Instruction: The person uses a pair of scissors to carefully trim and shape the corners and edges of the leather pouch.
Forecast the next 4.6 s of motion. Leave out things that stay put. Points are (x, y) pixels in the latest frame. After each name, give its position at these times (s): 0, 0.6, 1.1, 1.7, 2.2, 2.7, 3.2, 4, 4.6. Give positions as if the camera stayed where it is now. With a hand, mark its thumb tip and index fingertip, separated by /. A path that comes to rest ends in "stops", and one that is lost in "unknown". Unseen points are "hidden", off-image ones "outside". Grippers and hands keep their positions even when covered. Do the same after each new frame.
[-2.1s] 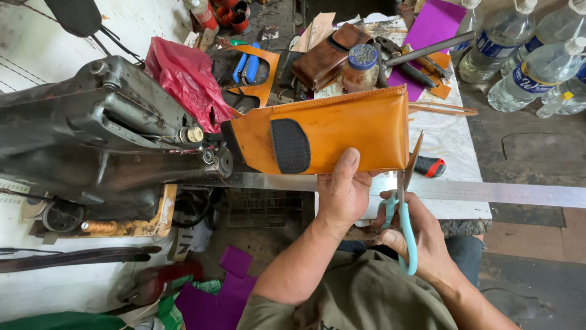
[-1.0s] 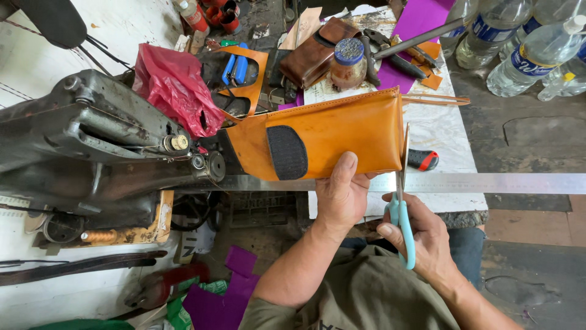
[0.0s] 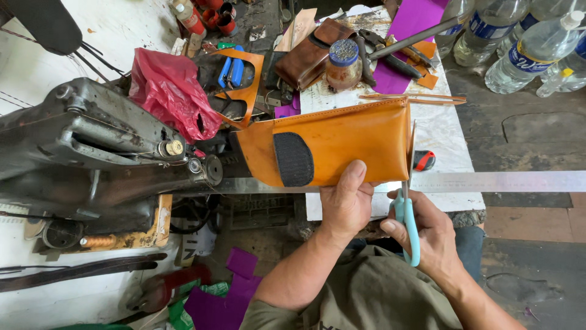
orange leather pouch with black velcro patch: (328, 147) (334, 150) (335, 157) (339, 183) (331, 185) (330, 197) (328, 194) (324, 204) (313, 195)
scissors with light blue handles: (406, 194) (408, 193) (408, 197) (419, 188) (414, 189) (414, 195) (411, 193) (406, 198) (403, 202)
left hand: (360, 170)/(343, 142) (365, 174)/(352, 149) (366, 181)/(353, 156) (370, 210)/(358, 176) (364, 211)/(352, 178) (363, 223)/(346, 189) (357, 219)/(341, 188) (353, 230)/(334, 197) (337, 221)/(324, 188)
right hand: (386, 229)/(393, 206) (388, 222)/(398, 208) (388, 222)/(401, 217) (386, 223)/(397, 210) (384, 224)/(394, 214) (387, 224)/(392, 206) (387, 227)/(393, 215) (382, 230)/(387, 212) (386, 238)/(388, 215)

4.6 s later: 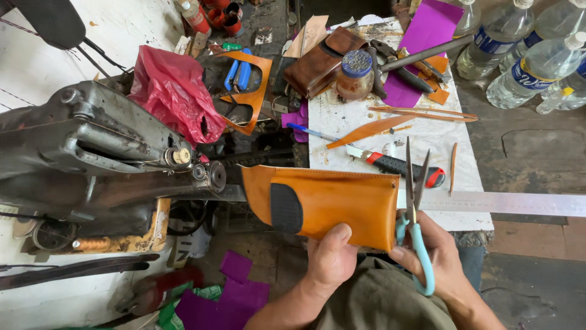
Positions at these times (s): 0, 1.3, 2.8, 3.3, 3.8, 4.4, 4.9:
orange leather pouch with black velcro patch: (320, 205) (328, 213) (335, 214) (315, 209) (327, 199) (334, 197) (332, 195)
scissors with light blue handles: (412, 216) (420, 225) (443, 234) (507, 220) (436, 240) (434, 245) (430, 243)
left hand: (345, 234)/(332, 199) (361, 247)/(353, 211) (366, 255)/(361, 219) (343, 253)/(338, 218) (348, 241)/(347, 202) (356, 242)/(357, 202) (355, 241)/(359, 207)
right hand: (393, 253)/(395, 229) (410, 273)/(396, 217) (443, 295)/(438, 269) (490, 270)/(482, 245) (445, 292)/(417, 262) (444, 303)/(420, 272) (438, 298)/(423, 276)

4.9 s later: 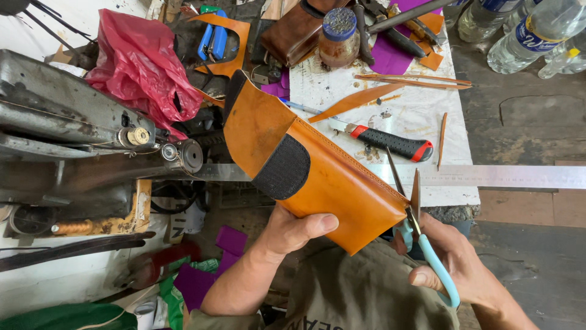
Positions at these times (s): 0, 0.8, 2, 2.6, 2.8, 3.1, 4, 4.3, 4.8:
orange leather pouch with black velcro patch: (309, 175) (308, 170) (302, 160) (300, 159) (301, 158) (303, 157) (300, 159) stops
scissors with light blue handles: (413, 223) (416, 225) (409, 227) (409, 225) (410, 223) (411, 222) (406, 223) (404, 214) (406, 216)
left hand: (332, 223)/(338, 187) (332, 222)/(337, 184) (319, 208)/(325, 168) (319, 207)/(325, 168) (321, 205)/(325, 165) (321, 204)/(325, 162) (317, 206)/(322, 167) (314, 206)/(319, 166) (313, 207)/(317, 162)
right hand: (417, 280)/(405, 255) (414, 280)/(408, 244) (415, 288)/(398, 247) (413, 285)/(398, 245) (415, 282)/(400, 243) (413, 281)/(401, 242) (403, 281)/(405, 254) (393, 263)/(410, 220) (395, 259)/(415, 219)

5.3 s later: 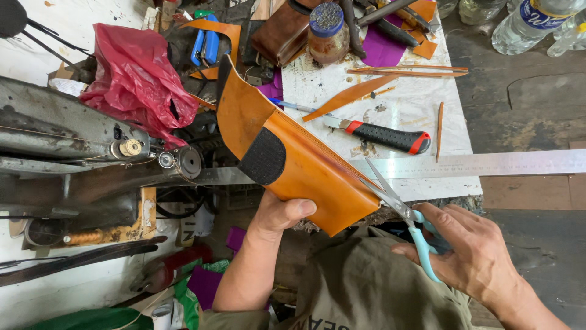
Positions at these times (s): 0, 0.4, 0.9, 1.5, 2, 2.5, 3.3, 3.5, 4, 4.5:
orange leather pouch with black velcro patch: (292, 160) (297, 158) (295, 153) (293, 150) (292, 150) (291, 149) (358, 240) (359, 228) (352, 210) (360, 214)
scissors with light blue handles: (406, 212) (415, 217) (420, 213) (412, 228) (412, 227) (419, 216) (487, 151) (452, 151) (426, 199) (425, 201)
left hand: (310, 208)/(313, 164) (310, 204)/(311, 161) (315, 200)/(315, 163) (309, 196)/(311, 155) (309, 195)/(310, 151) (305, 193)/(306, 153) (314, 210)/(353, 181) (354, 244)/(375, 202) (342, 224)/(349, 185) (348, 228)/(356, 186)
right hand: (397, 256)/(417, 215) (403, 260)/(414, 219) (423, 271)/(405, 232) (420, 286)/(404, 248) (417, 281)/(405, 246) (412, 272)/(408, 241) (436, 218)/(434, 174) (410, 214)/(415, 171) (417, 260)/(404, 216) (414, 256)/(411, 223)

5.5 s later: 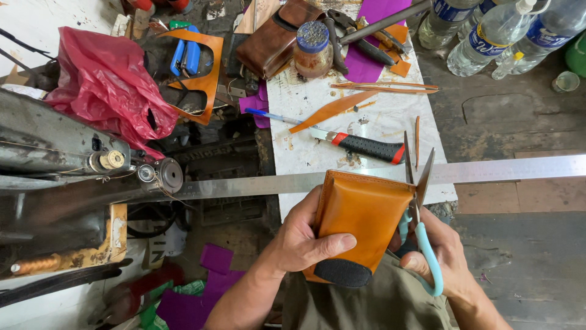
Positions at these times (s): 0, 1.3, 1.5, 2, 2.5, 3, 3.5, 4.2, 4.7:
scissors with light blue handles: (416, 211) (422, 230) (421, 228) (423, 228) (423, 227) (423, 226) (425, 226) (426, 232) (425, 235)
right hand: (408, 263)/(398, 241) (436, 292)/(395, 243) (432, 292)/(403, 255) (434, 289)/(402, 256) (436, 289)/(399, 253) (433, 289)/(407, 257) (434, 287)/(406, 245) (444, 296)/(411, 253) (440, 298)/(407, 253)

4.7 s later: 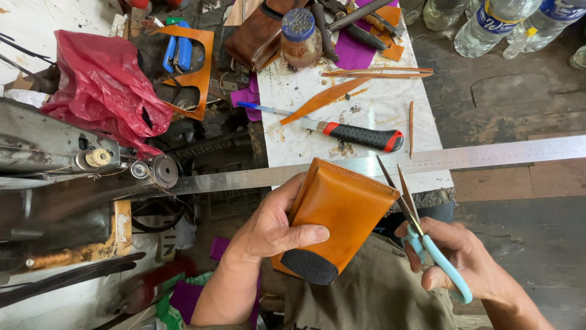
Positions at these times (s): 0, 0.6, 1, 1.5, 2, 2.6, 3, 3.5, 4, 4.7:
orange leather pouch with black velcro patch: (336, 219) (331, 219) (331, 217) (331, 216) (326, 219) (317, 224) (314, 222) (317, 216) (324, 214) (319, 215)
scissors with light blue handles: (415, 225) (414, 220) (413, 219) (417, 217) (415, 230) (417, 231) (417, 232) (420, 222) (422, 223) (430, 230)
left hand: (323, 235)/(333, 187) (323, 233)/(334, 182) (323, 230)/(333, 181) (321, 229)/(332, 183) (309, 239)/(328, 190) (310, 240)/(331, 187) (309, 237)/(327, 185) (308, 233)/(326, 183) (313, 234)/(330, 181) (308, 236)/(325, 185)
right hand: (428, 288)/(398, 243) (421, 282)/(404, 239) (421, 279)/(402, 238) (414, 272)/(407, 242) (431, 296)/(402, 252) (434, 298)/(408, 250) (430, 295)/(407, 244) (418, 275)/(432, 223) (420, 270)/(436, 227) (431, 267)/(446, 232)

